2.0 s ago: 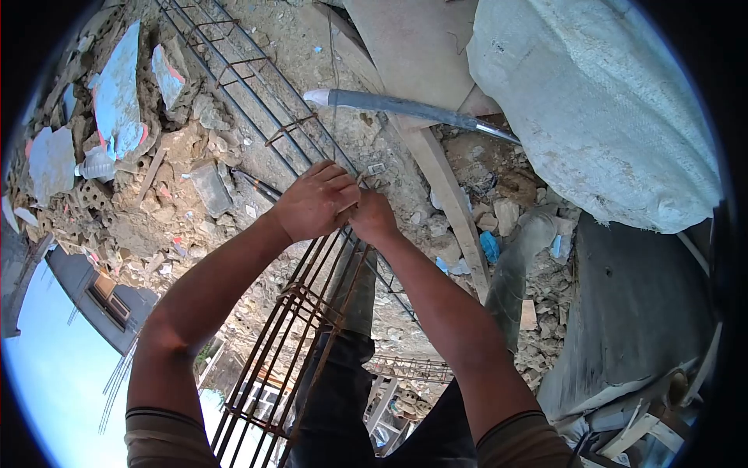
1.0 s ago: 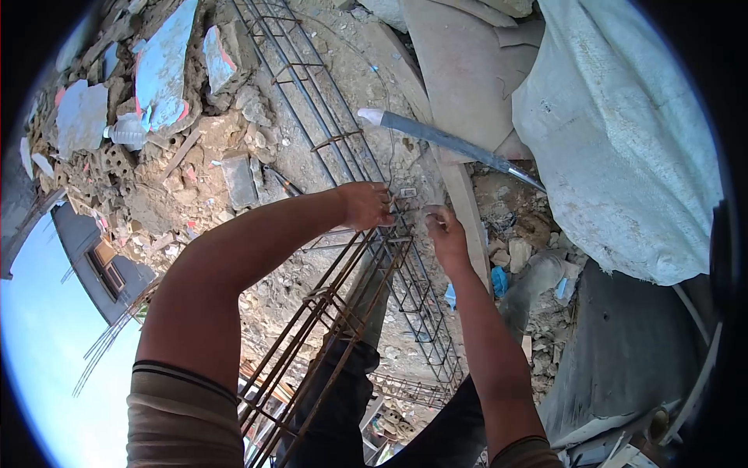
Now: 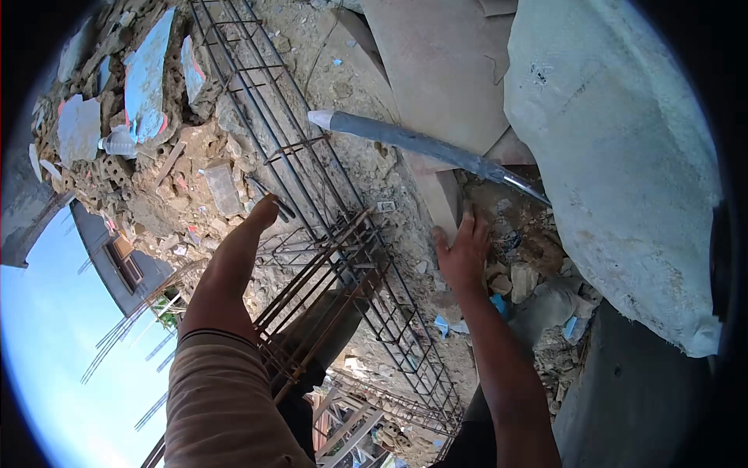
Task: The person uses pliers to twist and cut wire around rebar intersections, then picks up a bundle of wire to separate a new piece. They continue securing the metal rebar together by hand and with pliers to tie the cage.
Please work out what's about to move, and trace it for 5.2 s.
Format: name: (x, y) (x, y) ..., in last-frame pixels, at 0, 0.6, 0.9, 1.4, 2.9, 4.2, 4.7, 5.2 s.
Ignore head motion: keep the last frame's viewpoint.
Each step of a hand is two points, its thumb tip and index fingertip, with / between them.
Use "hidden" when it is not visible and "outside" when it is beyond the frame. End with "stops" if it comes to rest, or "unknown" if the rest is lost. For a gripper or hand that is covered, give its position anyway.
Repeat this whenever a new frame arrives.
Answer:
pliers with black and orange handles: (270, 198) (250, 187) (199, 200) (425, 260) (369, 231) (376, 218) (380, 222) (349, 208)
thin tie wire: (316, 64) (316, 64) (316, 64) (312, 63) (352, 93) (306, 78) stops
left hand: (275, 208)/(278, 210) (260, 191)/(252, 191) (177, 241)/(186, 225) (306, 240)/(309, 235) (333, 184)/(334, 190) (326, 244)/(332, 242) stops
right hand: (441, 231)/(469, 204) (437, 229)/(463, 201) (346, 264)/(377, 216) (393, 274)/(414, 224) (400, 237)/(403, 222) (409, 222)/(373, 203) (405, 241)/(388, 206) (384, 204)/(352, 174)

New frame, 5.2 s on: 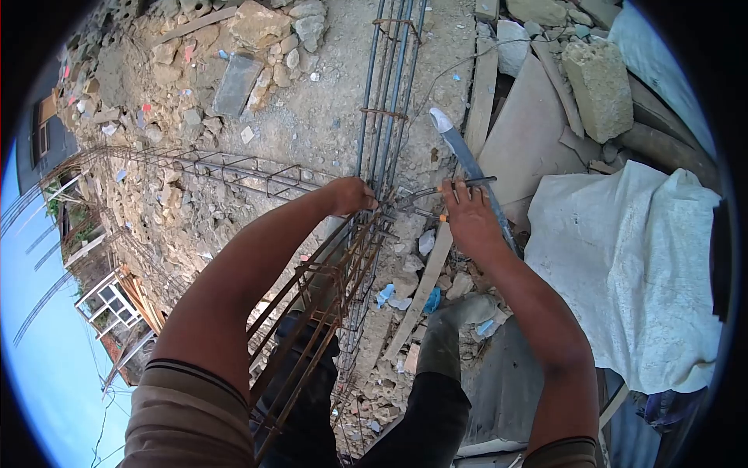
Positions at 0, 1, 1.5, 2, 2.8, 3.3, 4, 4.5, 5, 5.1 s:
pliers with black and orange handles: (437, 201) (426, 205) (419, 238) (424, 231) (414, 249) (420, 240) (416, 247) (407, 253) (420, 247) (381, 259)
right hand: (457, 211)/(447, 180) (444, 201)/(439, 186) (430, 262)/(420, 238) (441, 255)/(440, 221) (428, 272)/(423, 246) (437, 262)/(431, 234) (434, 268)/(432, 241) (428, 277)/(416, 249) (411, 271)/(416, 255) (390, 275)/(395, 265)

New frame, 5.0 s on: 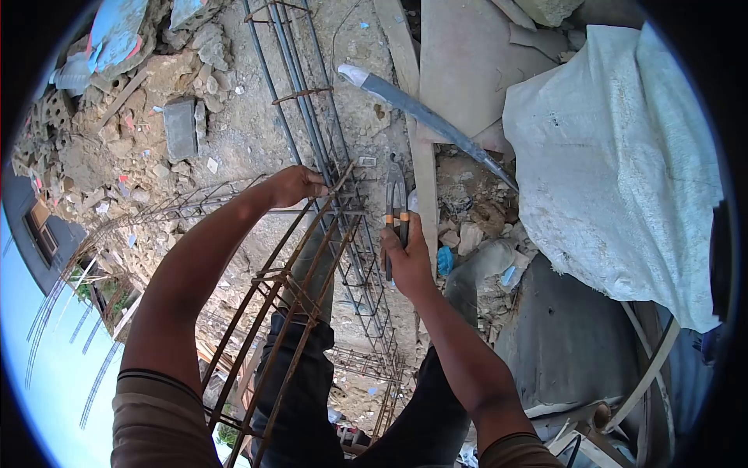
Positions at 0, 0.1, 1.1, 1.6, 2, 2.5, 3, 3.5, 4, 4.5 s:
pliers with black and orange handles: (396, 213) (361, 239) (474, 204) stops
thin tie wire: (341, 26) (341, 26) outside (290, 199) (329, 196) (349, 170) (343, 169) (351, 175) (358, 172) (358, 171)
left hand: (327, 191)/(322, 191) (328, 191)/(323, 191) (306, 52)/(308, 52) (221, 193)/(232, 186) (316, 205)/(317, 197) (334, 157)/(327, 156) (334, 165)/(330, 161) (353, 168)/(348, 163) (366, 171)/(355, 164) (360, 181)/(360, 169)
right hand: (381, 244)/(385, 224) (366, 254)/(372, 241) (432, 251)/(440, 238) (358, 239)/(351, 226) (346, 213)/(347, 207) (367, 178)/(365, 177) (350, 183)/(351, 184) (353, 180)/(353, 181) (347, 176)/(349, 171) (355, 173)/(357, 159)

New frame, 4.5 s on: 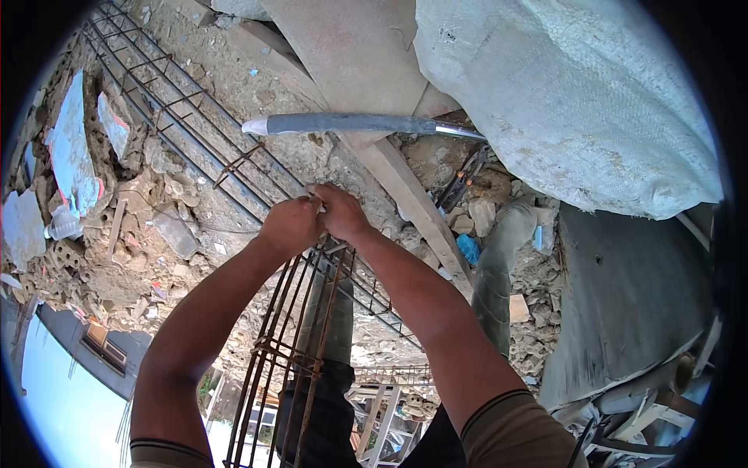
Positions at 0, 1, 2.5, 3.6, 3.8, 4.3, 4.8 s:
pliers with black and orange handles: (463, 178) (463, 178) (407, 215) (367, 203) (376, 214) (364, 212) (357, 210)
thin tie wire: (320, 207) (322, 199) (328, 193) (303, 146) (301, 139) hidden hidden
left hand: (319, 219)/(315, 207) (323, 206)/(320, 201) (321, 183)/(317, 183) (328, 185)/(326, 184) (305, 168)/(304, 170) (300, 206)/(300, 202) (295, 216)/(298, 212)
right hand: (317, 212)/(312, 197) (329, 214)/(323, 196) (422, 221)/(415, 187) (393, 213)/(390, 193) (400, 229)/(389, 205) (388, 212)/(361, 193) (384, 215)/(360, 190)

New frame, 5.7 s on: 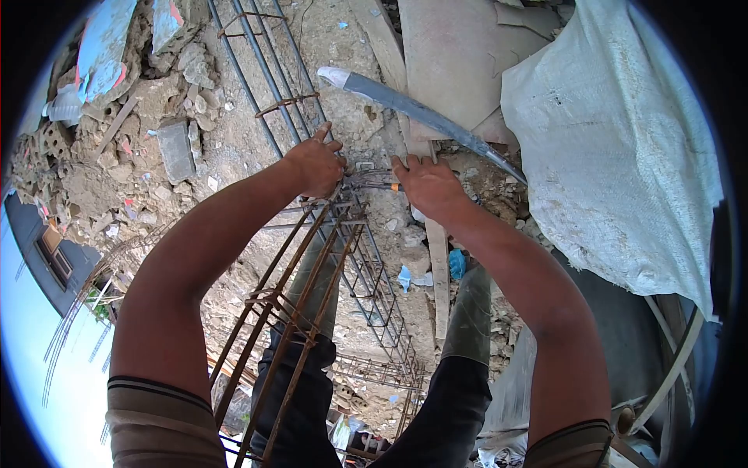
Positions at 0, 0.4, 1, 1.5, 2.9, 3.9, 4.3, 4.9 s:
pliers with black and orange handles: (392, 179) (393, 202) (395, 206) (396, 173) (396, 185) (414, 225) (391, 214) (497, 219)
thin tie wire: hidden hidden hidden hidden hidden hidden (301, 19) (312, 32)
left hand: (330, 183)/(329, 179) (333, 136)/(329, 116) (331, 135)/(323, 117) (333, 140)/(327, 121) (333, 139)/(326, 122) (333, 137)/(326, 122) (330, 140)/(326, 123) (321, 147)/(319, 140)
right hand: (412, 181)/(400, 161) (388, 218)/(391, 213) (394, 226)/(398, 222) (414, 190)/(404, 168) (422, 187)/(399, 171) (418, 248)/(417, 228) (394, 242)/(403, 229) (467, 253)/(474, 239)

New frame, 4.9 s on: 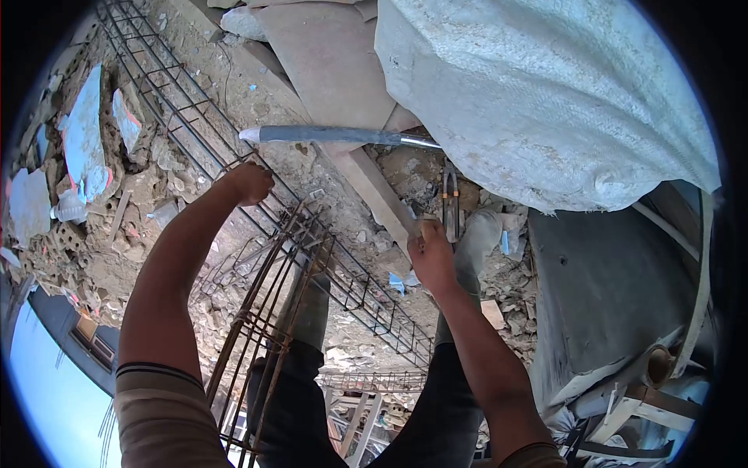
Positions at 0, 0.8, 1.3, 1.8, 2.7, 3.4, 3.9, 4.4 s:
thin tie wire: (228, 105) (351, 202) (347, 195) (413, 185) (294, 191) (298, 191) (309, 195) (311, 207)
left hand: (266, 192)/(265, 187) (336, 200)/(334, 188) (322, 218)/(324, 200) (435, 180)/(407, 175) (288, 196)/(282, 193) (271, 195)/(270, 195) (270, 202)/(271, 204) (289, 202)/(285, 204)
right hand: (414, 239)/(418, 223) (350, 221)/(341, 221) (369, 208)/(370, 201) (428, 211)/(424, 194) (307, 196)/(309, 195) (315, 183)/(316, 180) (327, 190)/(331, 183) (329, 201)/(334, 199)

